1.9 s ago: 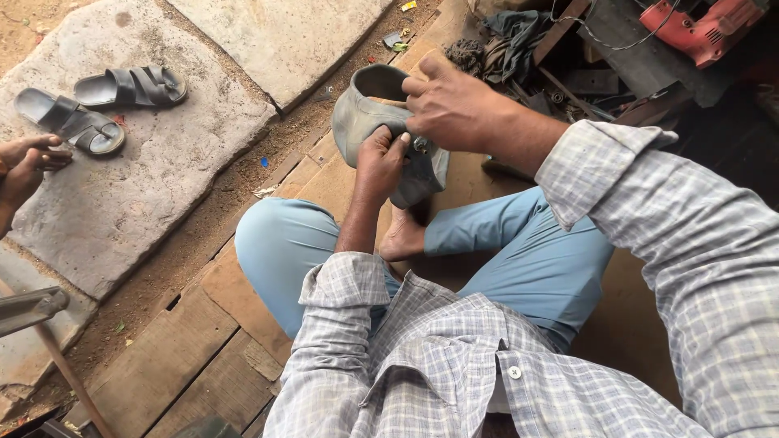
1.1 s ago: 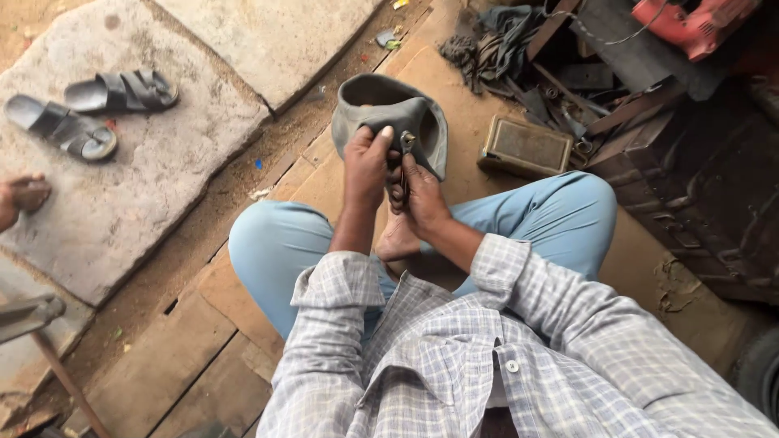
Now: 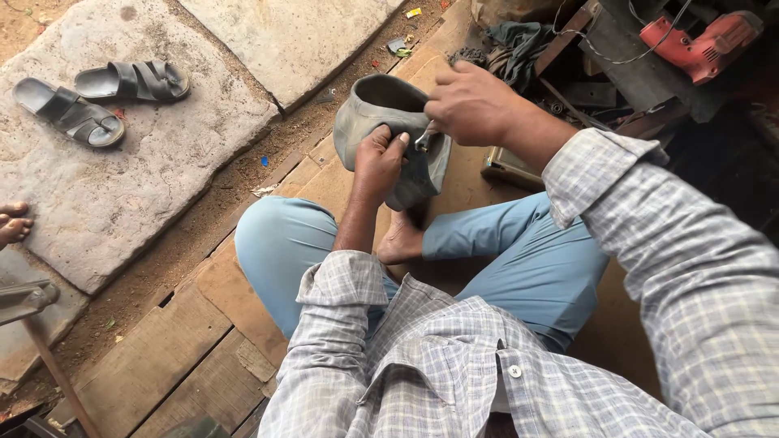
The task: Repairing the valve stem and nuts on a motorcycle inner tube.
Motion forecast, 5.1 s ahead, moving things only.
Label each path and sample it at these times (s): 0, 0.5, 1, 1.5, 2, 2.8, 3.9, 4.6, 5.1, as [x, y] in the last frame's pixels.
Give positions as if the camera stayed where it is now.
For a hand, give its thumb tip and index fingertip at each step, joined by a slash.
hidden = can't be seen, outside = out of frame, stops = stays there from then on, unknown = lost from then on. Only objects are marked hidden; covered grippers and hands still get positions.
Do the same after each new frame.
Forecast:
small metal wrench: [427, 135] [415, 155] [441, 130] [433, 130] [424, 131] [419, 142] [423, 132] [415, 147] [429, 147]
left hand: [407, 134]/[403, 147] [399, 133]/[402, 142] [401, 127]/[405, 131] [414, 139]/[407, 153] [398, 130]/[403, 138] [388, 124]/[395, 122] [402, 131]/[404, 138] [394, 129]/[399, 130] [385, 125]/[392, 122]
right hand: [436, 126]/[444, 118] [418, 158]/[407, 172] [450, 125]/[465, 118] [428, 135]/[439, 129] [430, 140]/[450, 121] [426, 147]/[421, 167] [424, 135]/[448, 115] [417, 148]/[410, 168] [433, 148]/[436, 169]

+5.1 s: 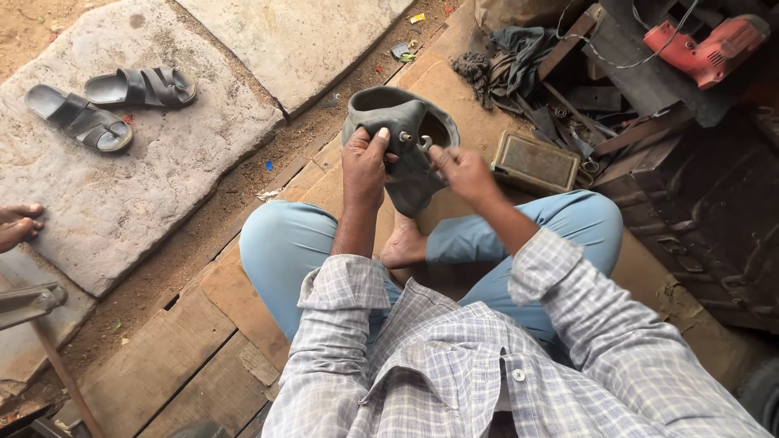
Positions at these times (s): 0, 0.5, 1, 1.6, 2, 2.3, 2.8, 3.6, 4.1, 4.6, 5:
small metal wrench: [430, 150] [422, 142] [421, 143] [421, 140] [415, 146] [434, 145] [428, 156] [430, 157] [422, 182] [421, 121] [419, 128]
left hand: [386, 129]/[393, 126] [405, 136]/[405, 144] [404, 138]/[400, 151] [395, 128]/[400, 130] [391, 127]/[397, 124] [389, 127]/[395, 124] [396, 126]/[387, 122] [386, 125]/[389, 124] [387, 132]/[394, 136] [378, 120]/[392, 127] [388, 125]/[399, 133]
right hand: [433, 151]/[436, 172] [423, 138]/[437, 123] [426, 139]/[443, 125] [420, 144]/[432, 151] [420, 143]/[417, 167] [425, 151]/[435, 162] [415, 165]/[417, 160] [418, 165]/[423, 156] [416, 190]/[422, 190] [437, 112]/[438, 106] [413, 125]/[419, 123]

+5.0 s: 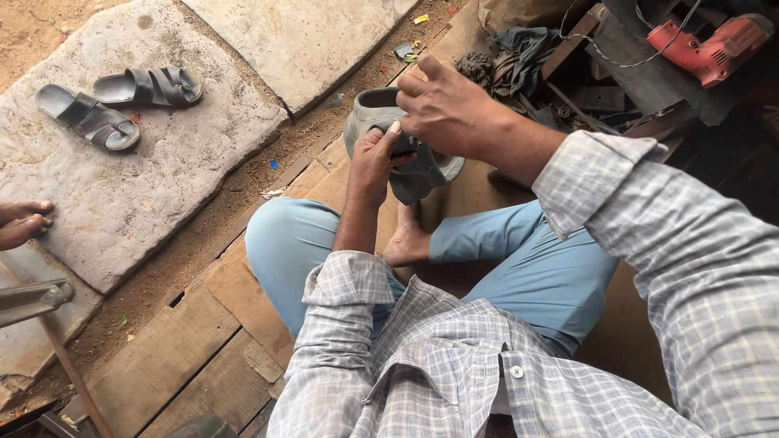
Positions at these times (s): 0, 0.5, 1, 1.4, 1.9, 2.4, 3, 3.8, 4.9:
grey rubber inner tube: [394, 129] [399, 129] [402, 129] [403, 132] [405, 130] [409, 129] [411, 127] [413, 127] [401, 147]
small metal wrench: [426, 128] [423, 136] [423, 128] [433, 134] [435, 142] [430, 143] [427, 141] [426, 154] [464, 151]
left hand: [396, 124]/[406, 133] [411, 134]/[412, 145] [399, 130]/[406, 126] [400, 132]/[409, 128] [401, 132]/[411, 126] [399, 133]/[408, 127] [398, 131]/[406, 124] [396, 129]/[403, 122] [416, 154]/[416, 164]
right hand: [420, 124]/[427, 123] [429, 134]/[447, 108] [431, 132]/[452, 105] [435, 135]/[455, 129] [434, 143]/[439, 153] [437, 140]/[434, 156] [432, 144]/[428, 160] [430, 159]/[429, 180] [439, 148]/[433, 149]

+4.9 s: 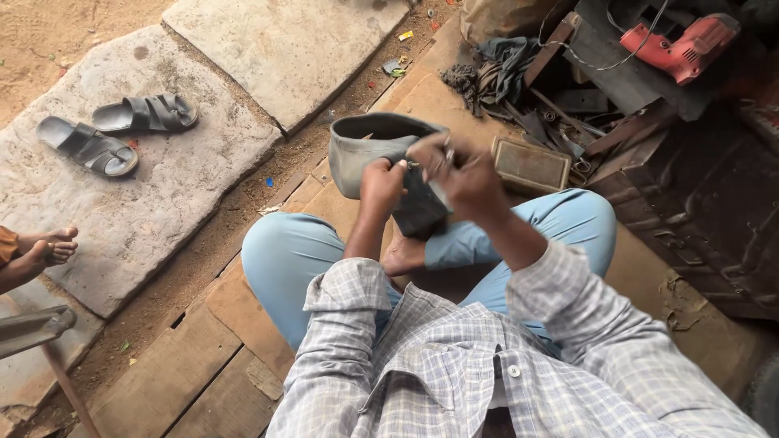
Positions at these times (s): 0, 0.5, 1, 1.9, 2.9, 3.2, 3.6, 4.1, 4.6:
grey rubber inner tube: [389, 156] [399, 159] [397, 156] [392, 145] [388, 142] [387, 141] [389, 138] stops
small metal wrench: [446, 153] [522, 149] [605, 144] [424, 154] [411, 144] stops
left hand: [404, 161]/[406, 171] [406, 160]/[403, 176] [391, 151]/[397, 157] [374, 138]/[384, 140] [389, 136]/[400, 148] [391, 139]/[401, 148] [386, 138]/[396, 140] stops
right hand: [422, 152]/[416, 153] [548, 192]/[546, 190] [700, 136]/[653, 122] [429, 161]/[427, 161] [419, 134]/[424, 135] [416, 145]/[425, 138] [410, 148]/[427, 142] [411, 149]/[423, 158] [411, 146]/[419, 160]

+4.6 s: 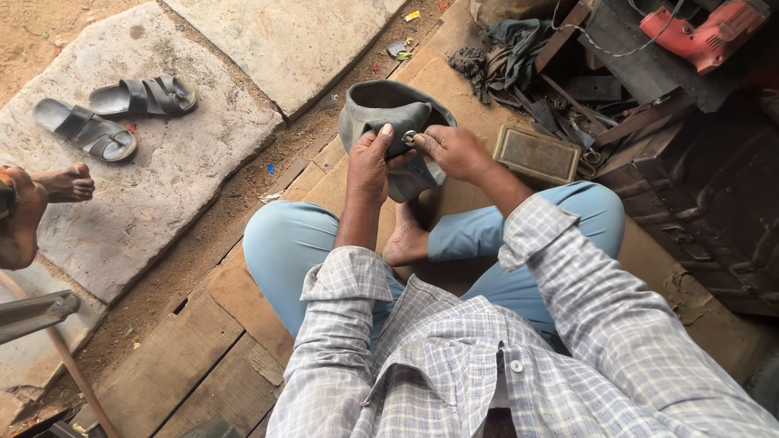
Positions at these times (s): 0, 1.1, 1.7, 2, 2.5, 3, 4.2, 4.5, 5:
grey rubber inner tube: [398, 127] [399, 129] [403, 124] [402, 130] [400, 136] [399, 135] [437, 136] [438, 142] [408, 165]
small metal wrench: [416, 140] [420, 132] [426, 130] [433, 128] [435, 146] [428, 151] [489, 119] [507, 109] [480, 159]
left hand: [386, 126]/[399, 129] [392, 127]/[399, 127] [390, 126]/[394, 127] [384, 124]/[390, 124] [397, 129]/[389, 120] [386, 123]/[388, 120] [384, 135]/[389, 165] [386, 139]/[413, 150] [329, 113]/[329, 97]
right hand: [417, 136]/[425, 151] [411, 144]/[411, 155] [417, 144]/[414, 150] [420, 140]/[414, 147] [420, 151]/[423, 158] [411, 163]/[418, 154] [473, 123]/[470, 129] [499, 119]/[492, 125] [468, 170]/[471, 168]

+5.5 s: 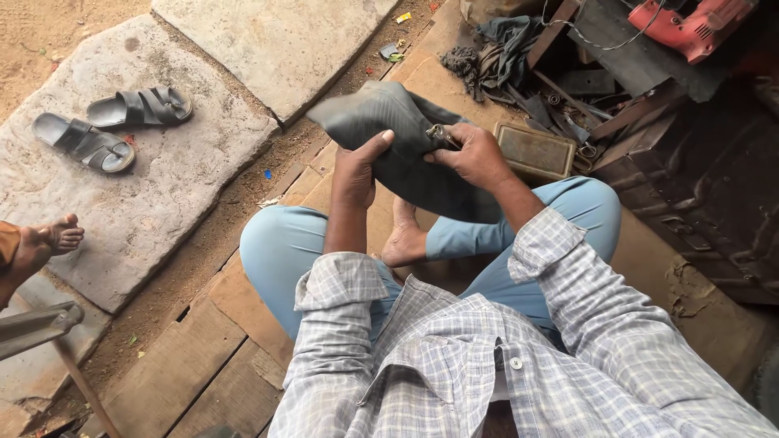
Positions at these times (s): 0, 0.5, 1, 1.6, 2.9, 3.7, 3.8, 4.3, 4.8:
grey rubber inner tube: [404, 151] [412, 144] [423, 145] [430, 141] stops
small metal wrench: [443, 136] [448, 132] [454, 138] [452, 139] [437, 148] [438, 151] [435, 152] [429, 155] [424, 155]
left hand: [387, 136]/[379, 114] [384, 131]/[341, 119] [424, 169]/[400, 106] [425, 157]/[416, 138] [432, 156]/[413, 143] [443, 171]/[420, 147] [442, 166]/[417, 152] [434, 159]/[405, 159] [414, 156]/[401, 159]
right hand: [427, 163]/[430, 136] [432, 147]/[434, 132] [449, 153]/[444, 129] [445, 154]/[442, 130] [448, 148]/[445, 154] [445, 152]/[447, 158] [443, 153]/[444, 159] [435, 155]/[436, 158] [428, 158]/[434, 160]

